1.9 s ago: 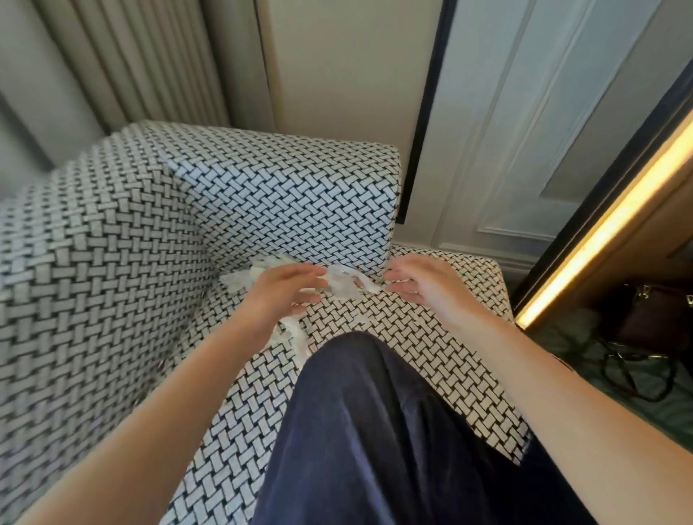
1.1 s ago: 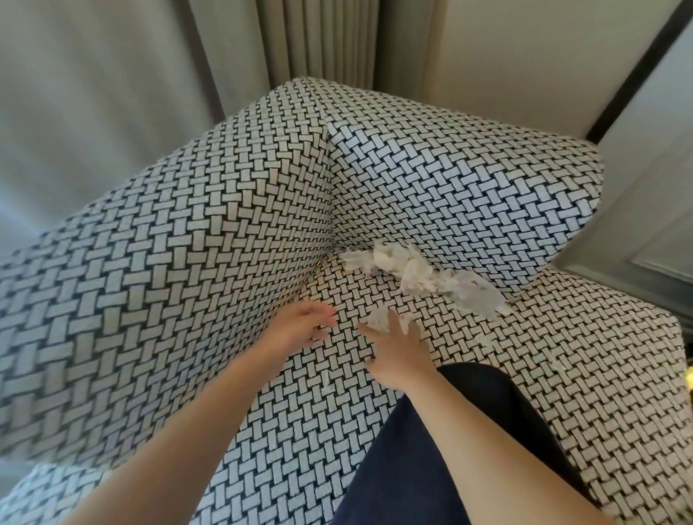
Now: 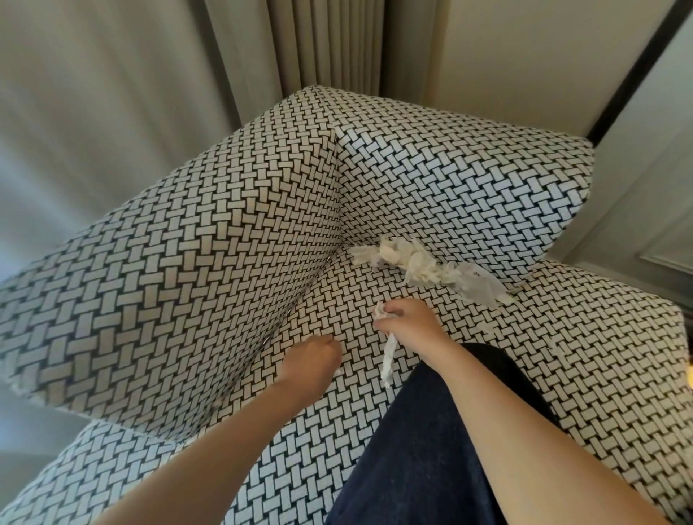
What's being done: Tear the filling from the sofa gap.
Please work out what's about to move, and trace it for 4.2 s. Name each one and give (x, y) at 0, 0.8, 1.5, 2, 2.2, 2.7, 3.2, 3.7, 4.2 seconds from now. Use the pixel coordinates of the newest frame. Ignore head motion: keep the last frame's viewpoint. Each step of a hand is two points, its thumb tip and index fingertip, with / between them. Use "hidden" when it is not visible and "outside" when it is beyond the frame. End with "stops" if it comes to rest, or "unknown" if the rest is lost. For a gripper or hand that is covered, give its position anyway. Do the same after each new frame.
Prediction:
white tissue strip: (389, 344) (390, 347) (419, 302) (425, 305) (423, 305) (430, 298) (431, 299) (434, 301) (437, 305)
large crumpled white tissue wad: (417, 263) (417, 263) (404, 256) (406, 261) (407, 262) (408, 269) (407, 269) (407, 278) (407, 282)
left hand: (328, 352)/(339, 354) (363, 308)/(370, 311) (366, 267)/(361, 246) (359, 259)/(367, 269) (374, 256)/(371, 253) (402, 260)/(381, 248) (390, 268)/(393, 259) (386, 290)/(396, 254) (391, 305)/(390, 272)
right hand: (373, 322)/(380, 323) (354, 320)/(358, 323) (423, 259)/(418, 272) (428, 266)/(421, 276) (430, 264)/(421, 272) (441, 263)/(434, 264) (442, 264)/(435, 264) (446, 266)/(440, 265) (449, 269)/(441, 273)

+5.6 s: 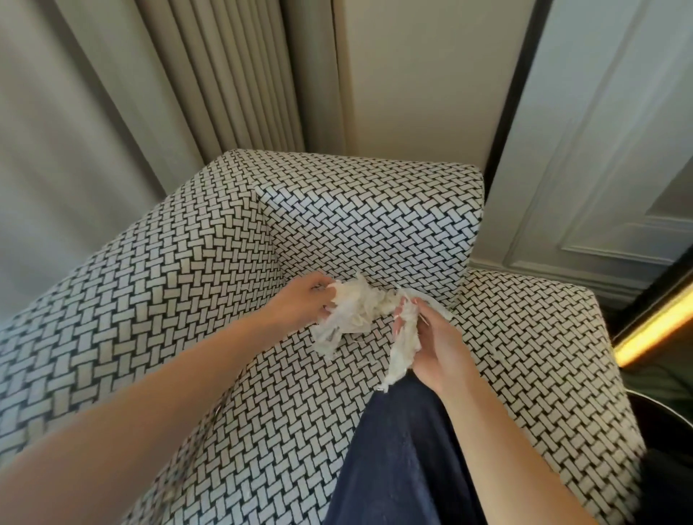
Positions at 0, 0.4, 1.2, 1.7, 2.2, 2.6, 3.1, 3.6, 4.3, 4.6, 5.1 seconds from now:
white tissue strip: (404, 346) (541, 390) outside hidden hidden hidden hidden hidden hidden hidden hidden
small white tissue piece: hidden (477, 307) outside hidden hidden hidden hidden hidden hidden hidden hidden
translucent white sheet: hidden hidden hidden hidden hidden hidden (403, 304) (401, 305) (390, 311) (393, 307) (398, 295)
left hand: (336, 289)/(340, 287) (467, 304)/(461, 298) outside (665, 368)/(649, 368) (626, 338)/(620, 338) (450, 294)/(461, 296) (335, 316)/(340, 314) (337, 332)/(344, 328) (311, 339)/(297, 311) (327, 308)/(321, 297) (351, 303)/(353, 295)
right hand: (408, 300)/(395, 298) (550, 345)/(533, 339) outside outside outside (523, 298)/(509, 291) (426, 294)/(418, 299) (427, 308)/(417, 331) (406, 305)/(404, 316) (403, 303)/(408, 297) (424, 298)/(423, 281)

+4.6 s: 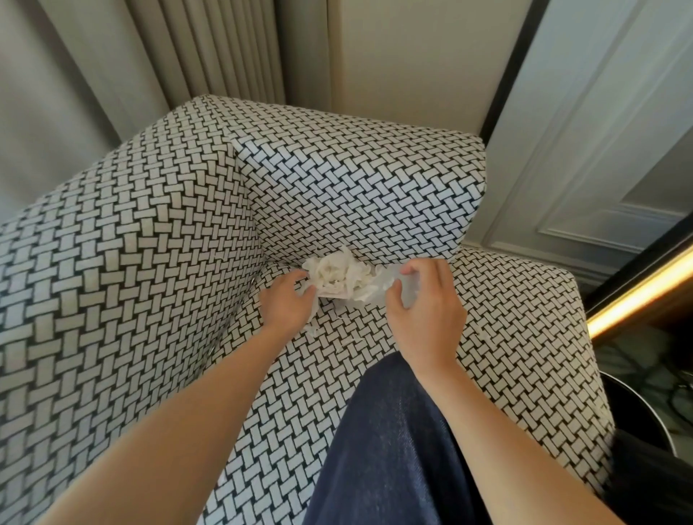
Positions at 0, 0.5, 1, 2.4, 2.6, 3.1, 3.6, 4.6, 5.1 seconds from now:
large crumpled white tissue wad: (339, 275) (341, 279) (340, 280) (344, 278) (344, 278) (344, 278) (344, 278) (338, 283) (343, 290)
translucent white sheet: (388, 284) (393, 271) (413, 284) outside outside hidden hidden hidden hidden
left hand: (311, 282)/(304, 269) (336, 277)/(337, 269) (329, 284)/(342, 278) outside/(677, 367) outside/(679, 382) (654, 379)/(644, 365) (580, 296)/(579, 291) (327, 267)/(310, 258) (349, 272)/(347, 277)
right hand: (399, 279)/(404, 273) (421, 275)/(423, 257) (442, 283)/(476, 248) outside outside outside (616, 292)/(599, 289) (402, 289)/(444, 281) (391, 291)/(405, 285)

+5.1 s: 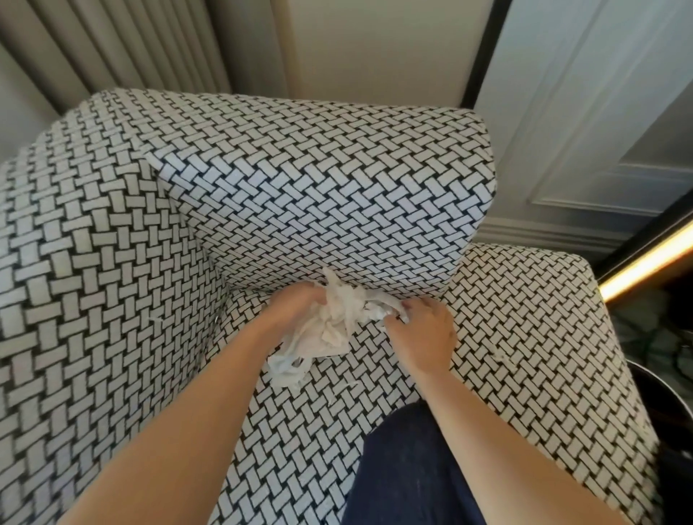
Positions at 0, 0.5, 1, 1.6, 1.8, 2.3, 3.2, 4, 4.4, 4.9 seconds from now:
large crumpled white tissue wad: (328, 323) (339, 335) (339, 342) (345, 363) (347, 375) (349, 413) (377, 436) (418, 411) (556, 455) (556, 455)
twisted white tissue strip: hidden hidden hidden hidden hidden hidden (450, 340) (557, 346) (619, 389) outside
ragged white tissue clump: hidden hidden hidden hidden hidden hidden hidden hidden (400, 336) (586, 338)
left hand: (333, 302)/(331, 301) (346, 321)/(348, 309) (353, 320)/(358, 302) (361, 334)/(375, 318) (373, 348)/(371, 323) (361, 379)/(381, 362) (349, 327)/(348, 278) (398, 340)/(393, 307) (393, 325)/(378, 303) (574, 315)/(563, 329)
right hand: (386, 314)/(401, 301) (354, 334)/(372, 308) (357, 357)/(359, 298) (363, 379)/(357, 304) (366, 384)/(355, 318) (365, 362)/(362, 364) (455, 332)/(443, 328) (573, 336)/(565, 315) (632, 381)/(629, 373) outside

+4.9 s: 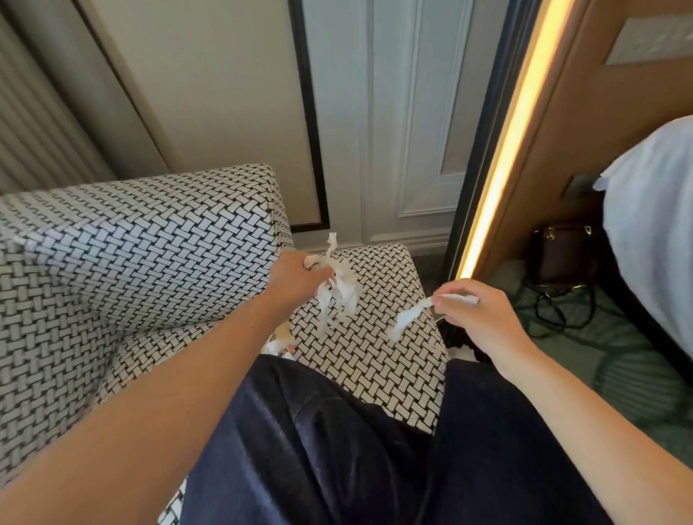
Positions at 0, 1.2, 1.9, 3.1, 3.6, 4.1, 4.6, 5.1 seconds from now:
large crumpled white tissue wad: (271, 347) (271, 347) (271, 347) (174, 376) (187, 379) (195, 354) (209, 360) (209, 360)
torn white tissue piece: hidden hidden hidden (258, 323) (297, 290) (351, 280) (370, 288) (435, 293)
tan paper scrap: (285, 337) (285, 337) (285, 337) (285, 337) (285, 337) (285, 341) (292, 327) (364, 310)
long thin white tissue strip: hidden hidden hidden hidden (275, 315) (315, 292) (316, 292) (335, 290)
left hand: (327, 272)/(324, 283) (459, 292)/(452, 292) (325, 285)/(331, 280) (194, 324)/(206, 319) (254, 307)/(262, 304) (282, 324)/(282, 340) (302, 307)/(296, 335) (364, 298)/(368, 302)
right hand: (432, 297)/(429, 293) (505, 302)/(501, 307) (354, 295)/(356, 297) (262, 302)/(252, 320) (303, 286)/(295, 275) (350, 281)/(347, 259) (375, 291)/(371, 268) (440, 296)/(440, 276)

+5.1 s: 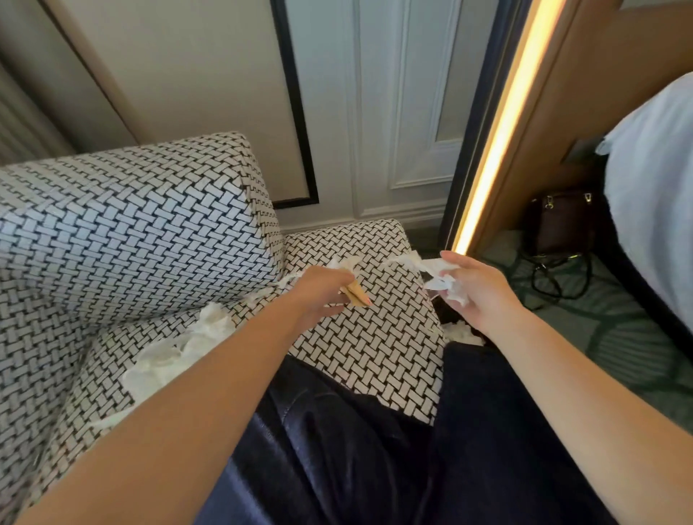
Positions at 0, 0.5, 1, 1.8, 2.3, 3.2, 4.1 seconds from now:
torn white tissue piece: (433, 274) (517, 297) (508, 309) hidden hidden hidden hidden
tan paper scrap: (356, 293) (466, 293) hidden hidden hidden hidden hidden
long thin white tissue strip: (330, 265) (330, 265) (330, 265) (330, 265) (330, 265) (307, 297) (320, 283)
left hand: (356, 282)/(361, 285) (456, 296)/(463, 276) (463, 300)/(474, 288) (385, 292)/(391, 280) (256, 277)/(268, 267) (256, 311)/(265, 291) (279, 308)/(278, 282)
right hand: (439, 277)/(438, 254) (527, 300)/(523, 282) (528, 302)/(516, 303) (480, 254)/(460, 258) (336, 261)/(335, 259) (318, 288)/(315, 281) (326, 286)/(328, 283)

